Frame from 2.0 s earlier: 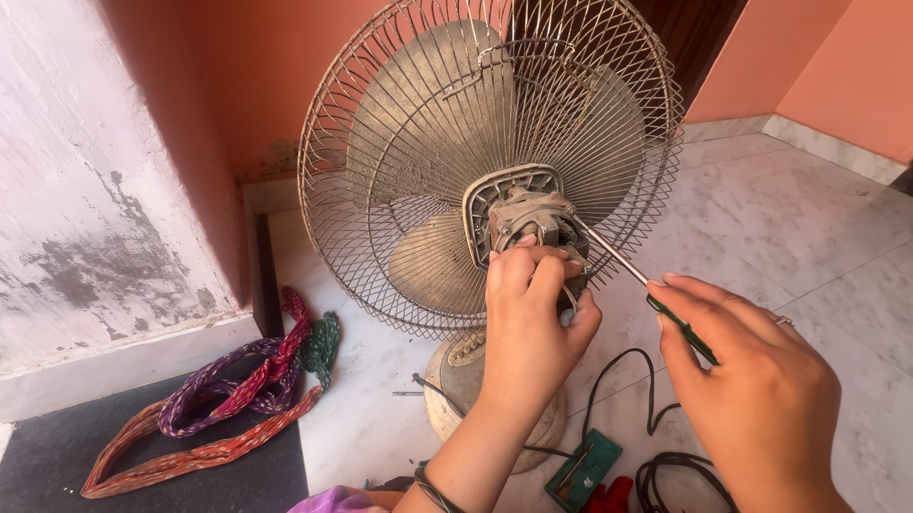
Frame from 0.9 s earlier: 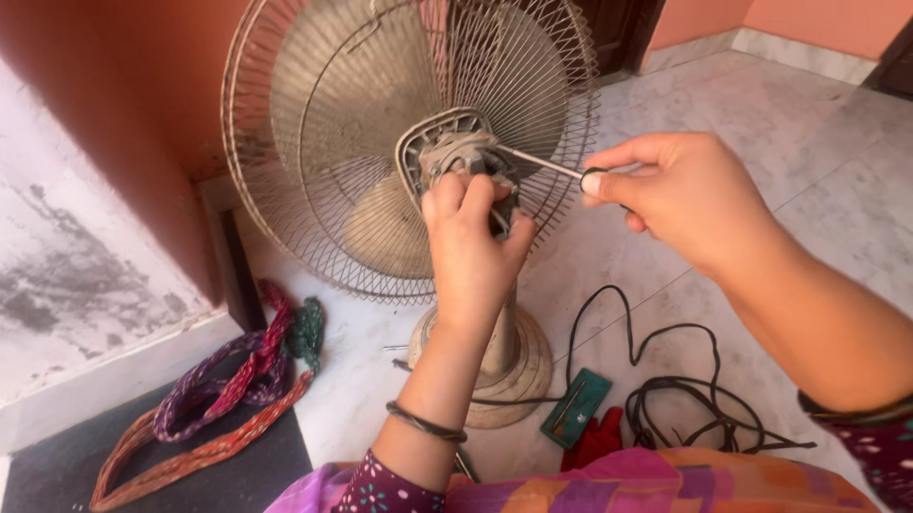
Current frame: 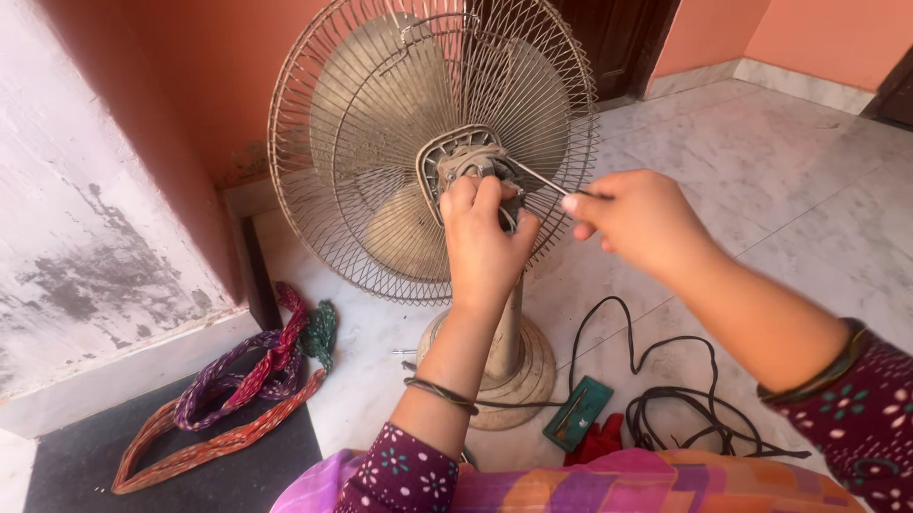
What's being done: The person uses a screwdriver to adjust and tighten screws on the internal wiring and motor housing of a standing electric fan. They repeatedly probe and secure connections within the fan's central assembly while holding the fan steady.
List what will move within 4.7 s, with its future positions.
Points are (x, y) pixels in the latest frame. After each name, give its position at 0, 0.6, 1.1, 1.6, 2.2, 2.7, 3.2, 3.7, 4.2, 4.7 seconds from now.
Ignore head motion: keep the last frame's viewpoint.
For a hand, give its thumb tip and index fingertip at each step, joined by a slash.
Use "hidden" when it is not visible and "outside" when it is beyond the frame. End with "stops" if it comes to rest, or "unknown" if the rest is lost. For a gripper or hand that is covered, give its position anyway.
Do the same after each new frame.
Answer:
right hand: (578, 211)/(587, 213) (595, 202)/(611, 196) (562, 202)/(559, 222) (565, 232)/(579, 201) (573, 200)/(588, 220) (569, 209)/(580, 199) (564, 192)/(574, 220) (575, 211)/(586, 186) (566, 205)/(571, 203) (565, 215)/(574, 223)

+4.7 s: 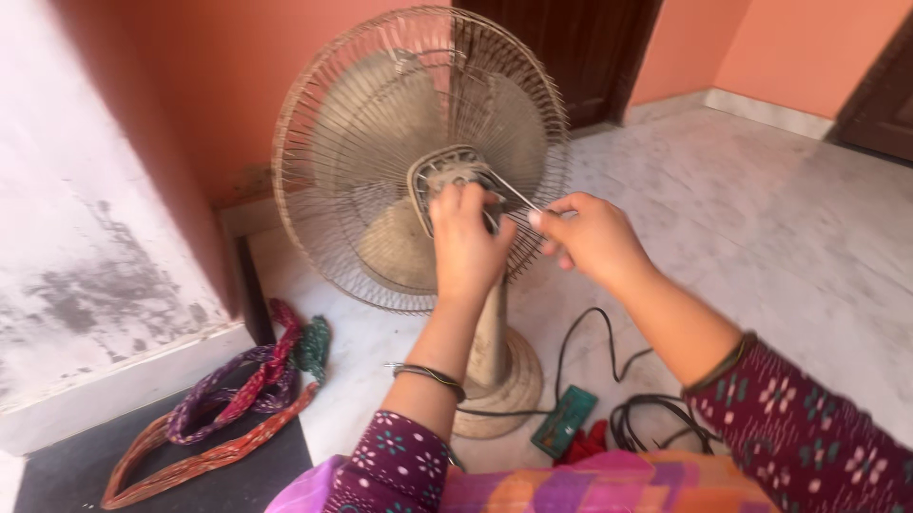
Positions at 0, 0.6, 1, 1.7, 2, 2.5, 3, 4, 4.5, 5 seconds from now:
green-handled screwdriver: (532, 208) (542, 219) (535, 214) (560, 324) (550, 366) (550, 359) (541, 353) (544, 349) (519, 291) (540, 275)
dusty electric fan: (442, 185) (442, 185) (442, 185) (442, 185) (442, 185) (442, 185) (449, 182) (436, 191) (407, 198) (412, 193)
left hand: (505, 220)/(490, 203) (504, 219)/(488, 205) (502, 224)/(487, 208) (491, 215)/(477, 199) (475, 226)/(470, 187) (347, 127)/(311, 101) (299, 146)/(290, 166) (428, 260)/(295, 210) (427, 278)/(310, 236) (411, 276)/(297, 230)
right hand: (542, 221)/(551, 228) (541, 201)/(521, 223) (537, 233)/(549, 231) (555, 332)/(554, 311) (552, 383)/(550, 358) (550, 374)/(548, 351) (544, 369)/(540, 348) (545, 367)/(557, 345) (527, 322)/(535, 289) (545, 299)/(553, 270)

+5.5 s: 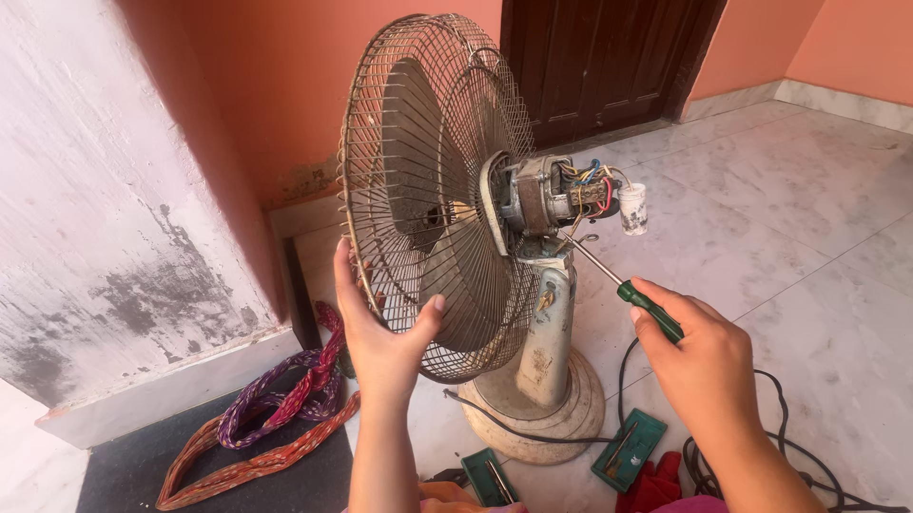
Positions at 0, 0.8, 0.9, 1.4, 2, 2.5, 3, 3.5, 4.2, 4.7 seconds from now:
green-handled screwdriver: (623, 288) (631, 272) (632, 265) (637, 232) (625, 242) (613, 234) (616, 251) (610, 268) (577, 315) (569, 301)
dusty electric fan: (488, 217) (490, 221) (489, 219) (489, 218) (491, 206) (477, 203) (486, 203) (499, 208) (512, 210) (515, 208)
left hand: (440, 301)/(339, 243) (423, 305)/(341, 245) (424, 304)/(340, 246) (428, 299)/(350, 244) (504, 286)/(492, 233) (578, 261)/(526, 228) (571, 260)/(546, 248) (576, 277)/(553, 263) (565, 290)/(545, 259) (565, 286)/(544, 267)
right hand: (636, 312)/(639, 280) (657, 299)/(639, 271) (664, 295)/(642, 266) (660, 242)/(646, 222) (644, 255)/(638, 253) (638, 259)/(635, 225) (632, 264)/(643, 252) (626, 295)/(627, 267) (593, 310)/(584, 324) (582, 324)/(593, 303)

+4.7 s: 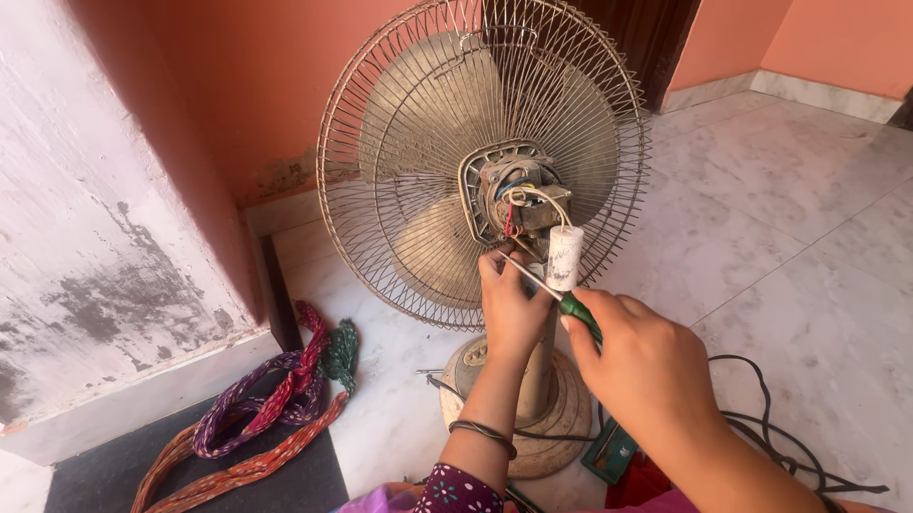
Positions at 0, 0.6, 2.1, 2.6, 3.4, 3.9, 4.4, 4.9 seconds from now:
green-handled screwdriver: (558, 296) (642, 327) (635, 300) (636, 298) (630, 281) (628, 293) (651, 294) (648, 280)
left hand: (553, 280)/(531, 261) (514, 266)/(523, 255) (529, 265)/(521, 269) stops
right hand: (572, 319)/(584, 297) (650, 351)/(653, 322) (637, 326)/(651, 290) (641, 326)/(649, 287) (640, 310)/(641, 270) (660, 294)/(649, 312) (666, 314)/(683, 289) (663, 304)/(681, 274)

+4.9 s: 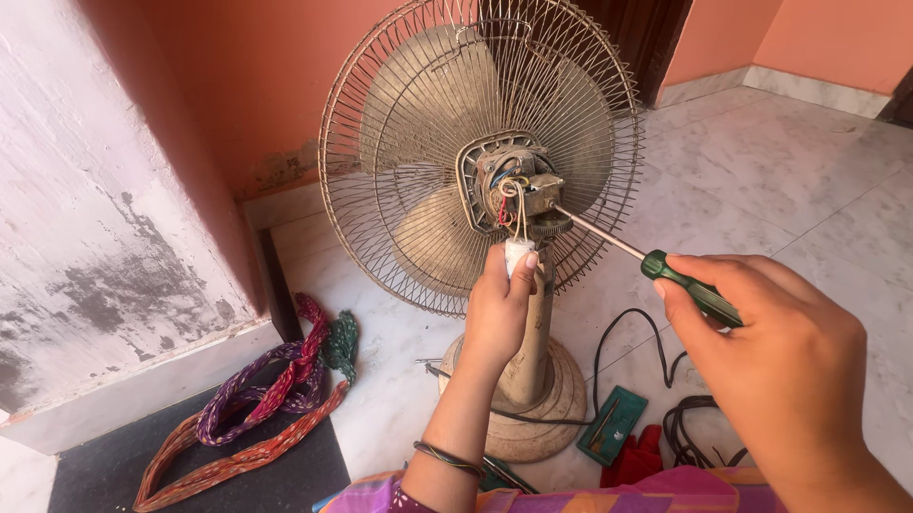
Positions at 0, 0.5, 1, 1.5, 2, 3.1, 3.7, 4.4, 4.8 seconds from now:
green-handled screwdriver: (649, 262) (647, 260) (650, 260) (617, 221) (637, 217) (608, 275) (613, 292) (611, 266) (598, 257)
right hand: (664, 286)/(680, 256) (660, 285)/(675, 253) (665, 284)/(680, 256) (633, 240)/(651, 216) (667, 214)/(669, 208) (636, 280)/(633, 266) (631, 321)/(633, 293) (649, 256)/(620, 271) (624, 286)/(612, 251)

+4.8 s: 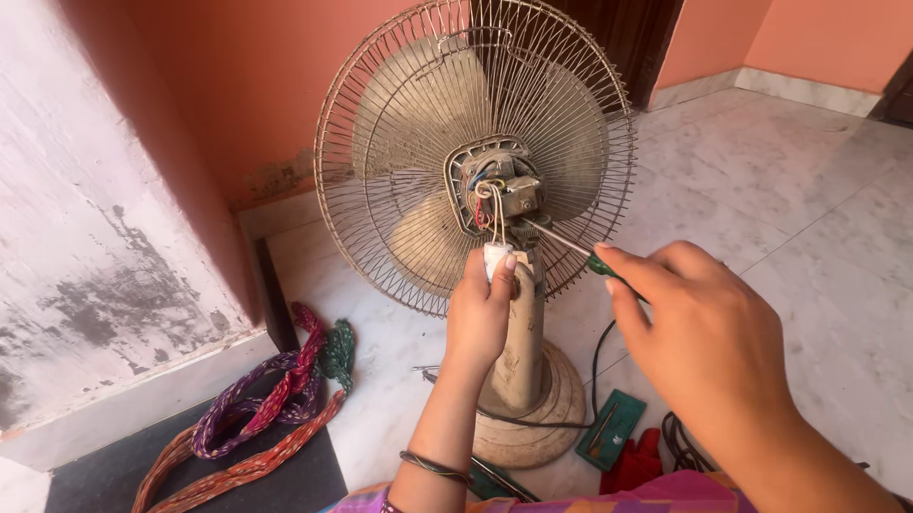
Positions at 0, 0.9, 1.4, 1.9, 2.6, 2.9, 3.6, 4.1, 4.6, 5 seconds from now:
green-handled screwdriver: (589, 258) (645, 243) (607, 258) (606, 260) (594, 239) (589, 223) (589, 262) (608, 296) (580, 246) (576, 253)
dusty electric fan: (486, 192) (492, 196) (492, 192) (496, 192) (491, 188) (479, 196) (484, 191) (485, 183) (481, 179) (480, 175)
left hand: (510, 257)/(504, 265) (508, 257)/(501, 263) (506, 259)/(505, 270) (506, 258)/(506, 267) (518, 256)/(518, 266) (540, 259)/(539, 274) (464, 262)/(459, 261) (543, 256)/(484, 231) (507, 218)/(479, 228) (515, 219)/(482, 231)
right hand: (615, 286)/(603, 252) (664, 264)/(661, 231) (620, 284)/(620, 252) (619, 294)/(618, 259) (604, 277)/(583, 237) (603, 244)/(600, 233) (620, 264)/(599, 265) (621, 306)/(609, 295) (593, 270)/(605, 246) (587, 279)/(594, 254)

